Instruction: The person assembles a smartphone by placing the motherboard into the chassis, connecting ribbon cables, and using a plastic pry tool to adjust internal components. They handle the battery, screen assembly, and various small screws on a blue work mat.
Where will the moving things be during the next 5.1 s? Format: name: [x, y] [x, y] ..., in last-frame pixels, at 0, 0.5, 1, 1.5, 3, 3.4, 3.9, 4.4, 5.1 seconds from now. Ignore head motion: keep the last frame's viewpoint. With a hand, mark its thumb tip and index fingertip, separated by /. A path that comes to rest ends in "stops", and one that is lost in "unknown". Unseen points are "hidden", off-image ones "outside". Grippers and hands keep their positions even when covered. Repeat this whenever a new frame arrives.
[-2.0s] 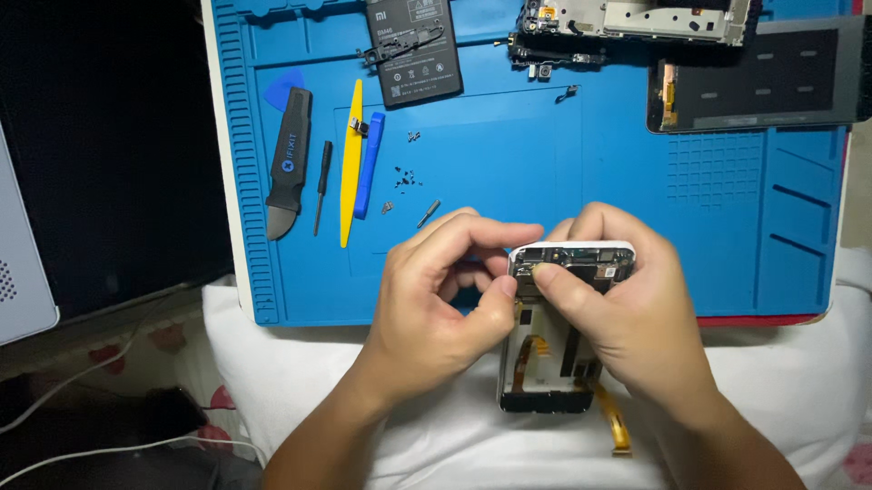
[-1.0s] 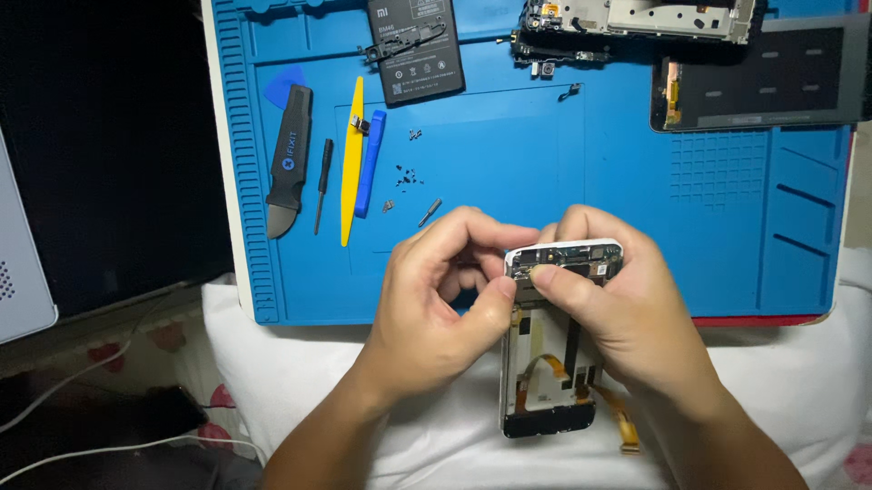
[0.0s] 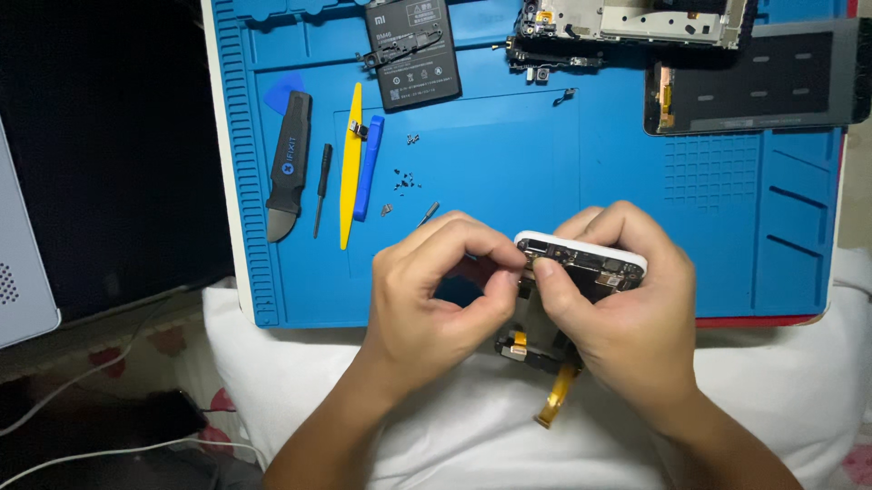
white smartphone chassis with motherboard and ribbon cables: [559, 305] [543, 298] [538, 300] [537, 301] [553, 296] [556, 297] stops
left hand: [502, 265]/[514, 266] [507, 258]/[502, 210] [506, 258]/[499, 203] [507, 259]/[520, 220] [508, 269]/[520, 240] [512, 276]/[522, 248] [514, 282]/[525, 254] stops
right hand: [541, 254]/[585, 276] [530, 243]/[531, 225] [531, 237]/[534, 238] [533, 240]/[535, 246] [533, 271]/[550, 252] [531, 270]/[558, 269] [536, 277]/[557, 271] [533, 278]/[556, 276] [526, 277]/[552, 279]

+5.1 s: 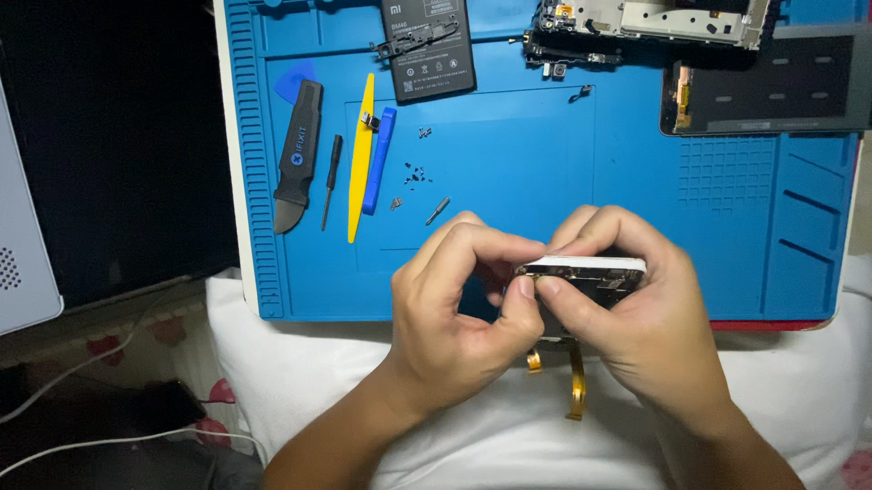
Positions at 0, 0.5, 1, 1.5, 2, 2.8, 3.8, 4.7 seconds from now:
white smartphone chassis with motherboard and ribbon cables: [568, 297] [571, 299] [572, 298] [571, 305] [567, 306] [569, 306] [570, 318] [561, 327]
right hand: [534, 274]/[560, 276] [543, 280]/[570, 277] [541, 279]/[567, 279] [544, 290]/[574, 283] [542, 291]/[573, 284] [543, 293]/[579, 286] [544, 286]/[580, 293] [548, 298]/[569, 283]

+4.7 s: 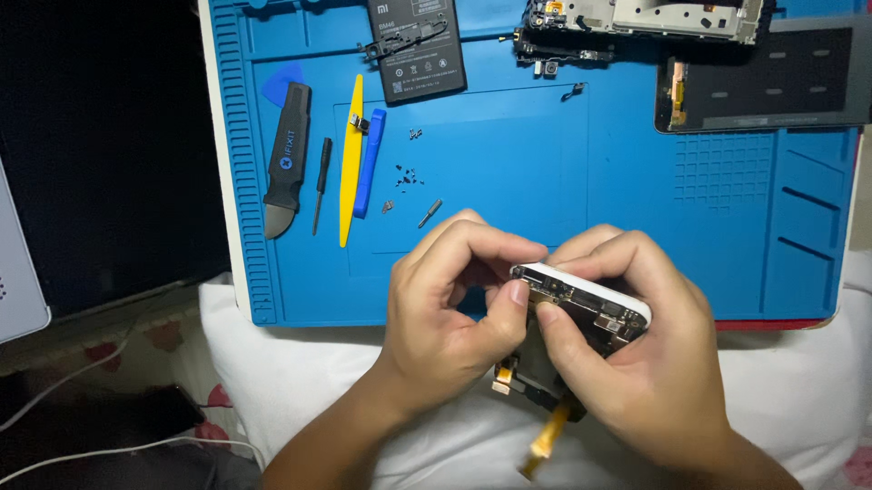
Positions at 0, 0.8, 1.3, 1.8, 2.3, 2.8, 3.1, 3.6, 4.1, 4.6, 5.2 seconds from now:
white smartphone chassis with motherboard and ribbon cables: [559, 333] [556, 335] [554, 332] [566, 331] [554, 328] [576, 289] [564, 264] hidden hidden hidden hidden
left hand: [523, 281]/[533, 260] [526, 283]/[532, 262] [527, 282]/[532, 266] [530, 277]/[535, 255] [522, 281]/[531, 264] [505, 229]/[506, 193] [487, 215]/[472, 172] [284, 179]/[303, 158] [333, 309]/[363, 307] [297, 334]/[315, 330] unknown
right hand: [546, 303]/[566, 288] [539, 308]/[564, 296] [534, 305]/[561, 294] [544, 295]/[572, 280] [535, 303]/[560, 287] [563, 235]/[563, 169] [529, 309]/[594, 134] [571, 277]/[546, 203] [538, 256]/[525, 209] [611, 275]/[647, 212] [727, 159]/[755, 4]

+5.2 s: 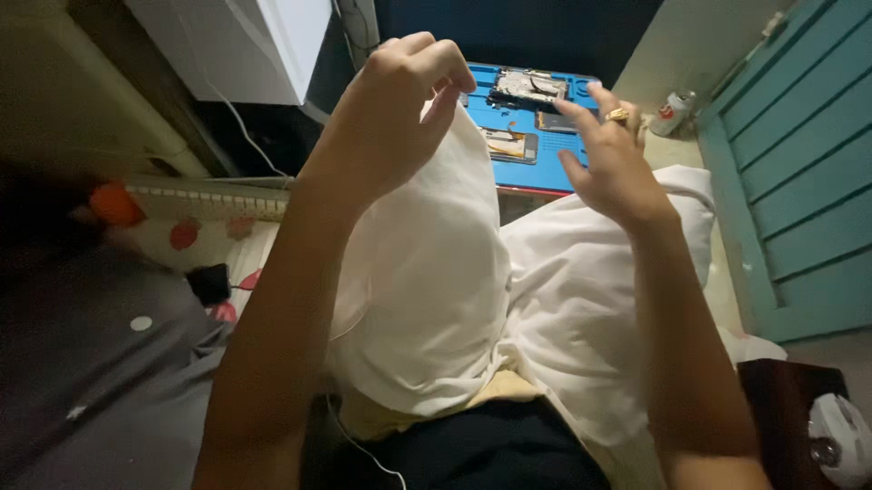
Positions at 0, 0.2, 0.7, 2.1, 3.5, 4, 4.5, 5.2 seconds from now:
small black camera module: [412, 166] [412, 166] [412, 166] [412, 166] [412, 166] [412, 166] [415, 138] hidden
left hand: [450, 87]/[465, 92] [445, 68]/[464, 81] [410, 121]/[406, 113] [386, 222]/[348, 155] [378, 136]/[361, 126] [402, 123]/[406, 116] [419, 131]/[412, 125] [449, 147]/[445, 147]
right hand: [562, 154]/[557, 105] [544, 165]/[543, 114] [527, 222]/[548, 160] [631, 191]/[643, 176] [618, 168]/[652, 141] [484, 175]/[476, 159] [472, 179]/[480, 154] [475, 174]/[472, 161]

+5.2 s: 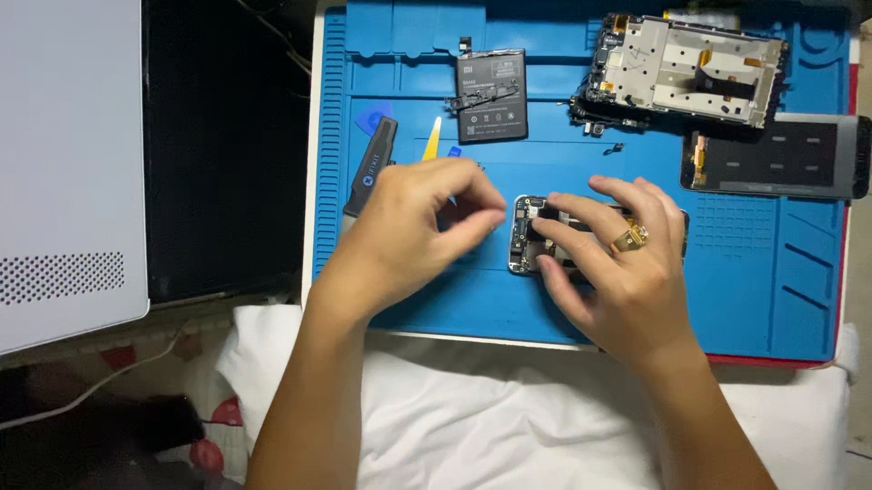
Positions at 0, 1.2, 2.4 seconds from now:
left hand: [500, 214]/[493, 221] [533, 254]/[532, 256] [511, 233]/[504, 240]
right hand: [542, 246]/[540, 226] [534, 261]/[538, 260] [531, 262]/[535, 253]

